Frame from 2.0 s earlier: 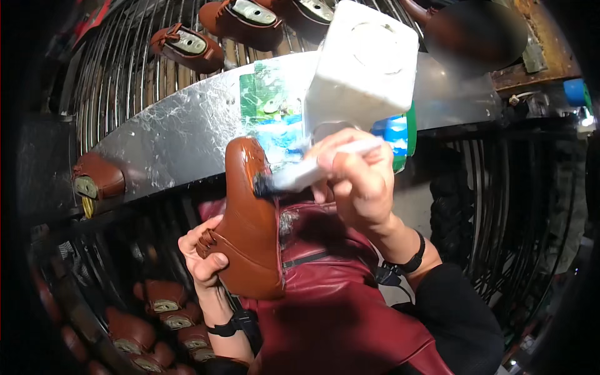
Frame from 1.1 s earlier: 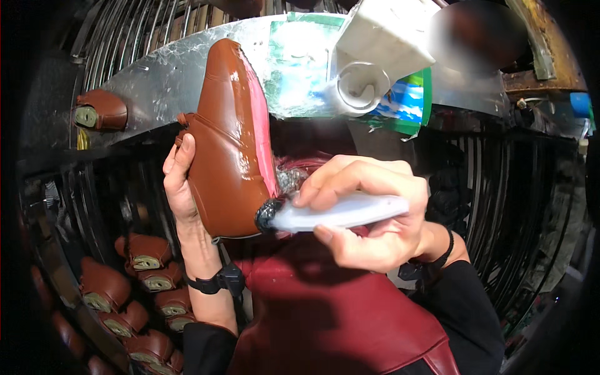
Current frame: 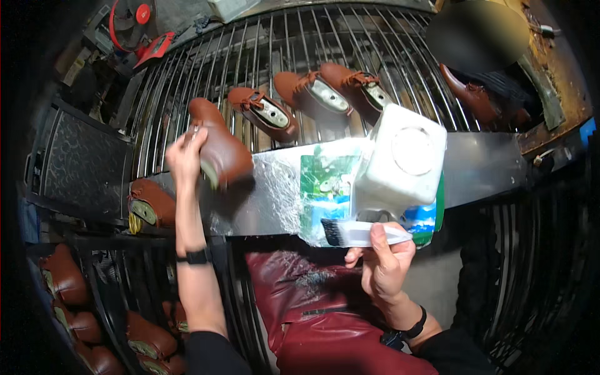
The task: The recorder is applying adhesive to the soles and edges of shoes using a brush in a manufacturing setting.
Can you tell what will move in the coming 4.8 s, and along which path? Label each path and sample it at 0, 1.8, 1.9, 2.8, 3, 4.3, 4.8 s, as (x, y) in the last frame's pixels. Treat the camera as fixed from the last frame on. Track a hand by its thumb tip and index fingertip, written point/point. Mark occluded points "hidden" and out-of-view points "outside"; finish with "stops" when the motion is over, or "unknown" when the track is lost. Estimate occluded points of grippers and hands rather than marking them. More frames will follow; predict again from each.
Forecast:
white-handled glue brush: (364, 233) (370, 239) (365, 241) (310, 267) (315, 310) (342, 231) (383, 230)
brown leather shoe: (217, 145) (250, 119) stops
brown leather shoe: hidden (243, 295) (255, 289) (272, 268) (272, 268) (240, 199) (280, 260)
left hand: (204, 133)/(203, 132) (223, 295)/(213, 276) (238, 288)/(223, 275) (266, 268)/(260, 266) (265, 264)/(257, 262) (241, 230)/(225, 197) (267, 283)/(255, 249)
right hand: (378, 226)/(370, 235) (389, 226)/(378, 231) (385, 228)/(374, 233) (309, 264)/(307, 264) (314, 314)/(308, 307) (341, 234)/(342, 224) (394, 221)/(385, 224)

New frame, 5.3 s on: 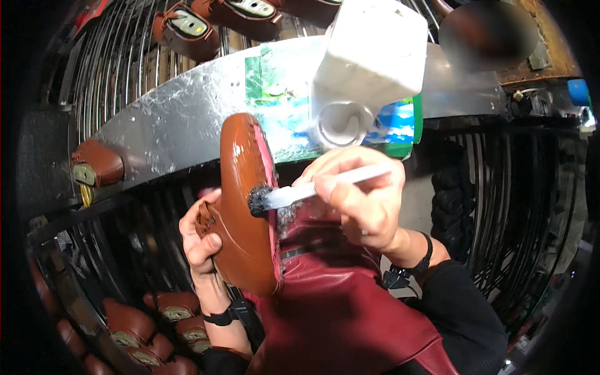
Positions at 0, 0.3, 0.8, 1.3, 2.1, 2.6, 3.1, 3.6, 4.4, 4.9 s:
white-handled glue brush: (317, 188) (304, 274) (313, 272) (267, 110) (329, 133) (331, 153) (371, 133) (289, 171) (293, 275) (297, 258)
brown leather shoe: (244, 208) (231, 202) (217, 204) (221, 187) (140, 52) (169, 39) stops
brown leather shoe: (174, 305) (174, 305) (174, 305) (174, 305) (174, 305) (184, 307) (180, 237) (223, 195) (216, 207) (220, 208)
left hand: (218, 237)/(220, 190) (200, 212)/(209, 175) (182, 196)/(200, 172) (195, 195)/(200, 169) (161, 42)/(132, 51) (167, 299)/(174, 300) (207, 267)/(195, 260) (229, 207)/(211, 202) (221, 199)/(205, 189) (227, 186)/(193, 160)
right hand: (322, 181)/(314, 183) (298, 277)/(296, 266) (306, 281)/(296, 267) (270, 118)/(266, 119) (347, 118)/(336, 124) (341, 140)/(332, 135) (372, 131)/(372, 125) (298, 158)/(291, 160) (298, 282)/(286, 273) (294, 264)/(288, 248)

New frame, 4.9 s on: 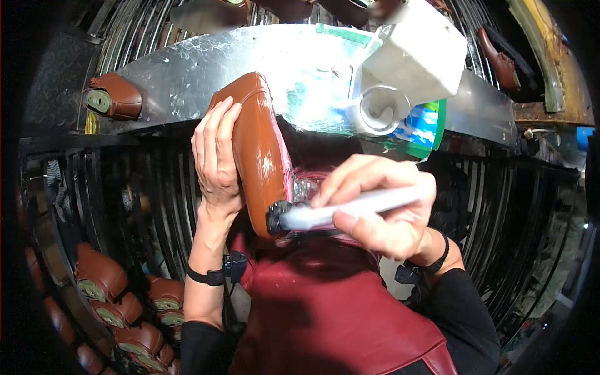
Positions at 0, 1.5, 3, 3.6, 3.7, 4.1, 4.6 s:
white-handled glue brush: (339, 208) (372, 110) (362, 114) (359, 120) (359, 120) (365, 108) (360, 134)
brown leather shoe: (255, 152) (276, 171) (234, 139) (186, 8) (192, 6) (212, 2) (212, 2)
left hand: (257, 141)/(234, 102) (241, 202)/(238, 163) (206, 161)/(217, 143) outside outside (210, 44)/(179, 29) (150, 293)/(151, 289)
right hand: (334, 215)/(333, 195) (392, 95)/(381, 105) (353, 128)/(336, 102) (377, 107)/(357, 121) (375, 106)/(357, 120) (385, 95)/(372, 104) (378, 120)/(365, 127)

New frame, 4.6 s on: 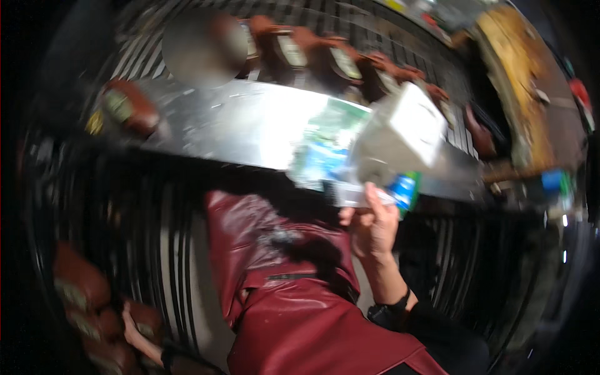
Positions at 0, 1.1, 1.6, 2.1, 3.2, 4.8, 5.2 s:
white-handled glue brush: (356, 195) (342, 203) (293, 130) (303, 284) (357, 151) (341, 261) (352, 273)
brown leather shoe: (143, 322) (250, 202) (247, 204) (247, 206) (252, 127) (260, 199) (255, 199)
left hand: (124, 309)/(124, 306) (242, 206)/(236, 198) (237, 207)/(237, 200) (243, 199)/(237, 189) (247, 157)/(251, 108) (236, 194)/(247, 169) (226, 184)/(245, 173)
right hand: (372, 185)/(361, 190) (352, 198)/(346, 197) (292, 120)/(292, 126) (311, 289)/(299, 282) (350, 169)/(344, 140) (332, 264)/(330, 259) (340, 281)/(342, 268)

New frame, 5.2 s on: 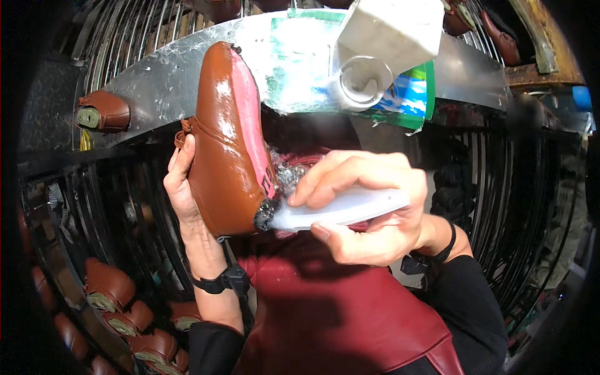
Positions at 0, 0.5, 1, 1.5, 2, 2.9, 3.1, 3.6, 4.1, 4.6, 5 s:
white-handled glue brush: (333, 209) (306, 60) (339, 89) (356, 82) (373, 97) (311, 120) (270, 111) (235, 72) (290, 212) (274, 170) (241, 40)
brown leather shoe: (228, 142) (224, 134) (158, 29) (191, 7) stops
brown leather shoe: (184, 315) (184, 315) (185, 313) (186, 311) (187, 309) (225, 147) (216, 147) (219, 153) (216, 152) (215, 136) (189, 83)
left hand: (189, 138)/(208, 119) (223, 156)/(223, 138) (148, 16)/(146, 19) (177, 56)/(151, 53) (164, 311)/(180, 314) (224, 156)/(209, 144) (214, 156)/(196, 148) (208, 157)/(199, 145) (216, 144)/(193, 126) (211, 130)/(181, 93) (197, 111)/(170, 57)
right hand: (320, 222)/(315, 203) (305, 66)/(294, 57) (357, 74)/(342, 89) (375, 65)/(359, 68) (387, 85)/(377, 85) (316, 112)/(310, 111) (269, 107)/(268, 103) (231, 57)/(235, 65) (283, 213)/(277, 199) (268, 189)/(259, 162) (236, 67)/(218, 34)

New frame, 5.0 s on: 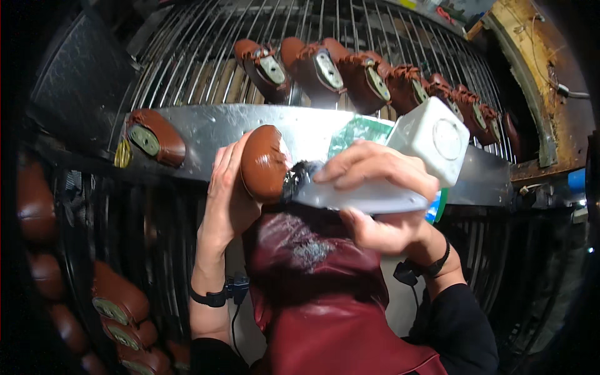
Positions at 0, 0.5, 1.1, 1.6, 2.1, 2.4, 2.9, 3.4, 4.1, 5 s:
white-handled glue brush: (354, 192) (412, 202) (397, 197) (357, 289) (372, 293) (397, 285) (350, 199) (377, 200) (357, 210) (402, 207)
brown leather shoe: (264, 164) (256, 191) (302, 242) (295, 234) (287, 220) (297, 217) (279, 202) (232, 78) (238, 68) (238, 68)
brown leather shoe: (180, 354) (180, 354) (180, 354) (180, 354) (180, 354) (180, 354) (180, 354) hidden hidden (229, 259)
left hand: (267, 190)/(256, 137) (232, 215)/(221, 185) (279, 264)/(277, 231) (268, 235)/(278, 212) (257, 212)/(272, 199) (284, 231)/(287, 207) (239, 190)/(253, 176) (235, 56)/(223, 55) (186, 337)/(179, 340) (217, 258)/(208, 241)
right hand: (346, 207)/(341, 182) (417, 198)/(412, 195) (414, 186)/(403, 193) (353, 287)/(354, 284) (362, 296)/(366, 286) (383, 294)/(380, 279) (359, 190)/(350, 195) (393, 193)/(382, 202) (366, 197)/(362, 207) (408, 201)/(403, 201)

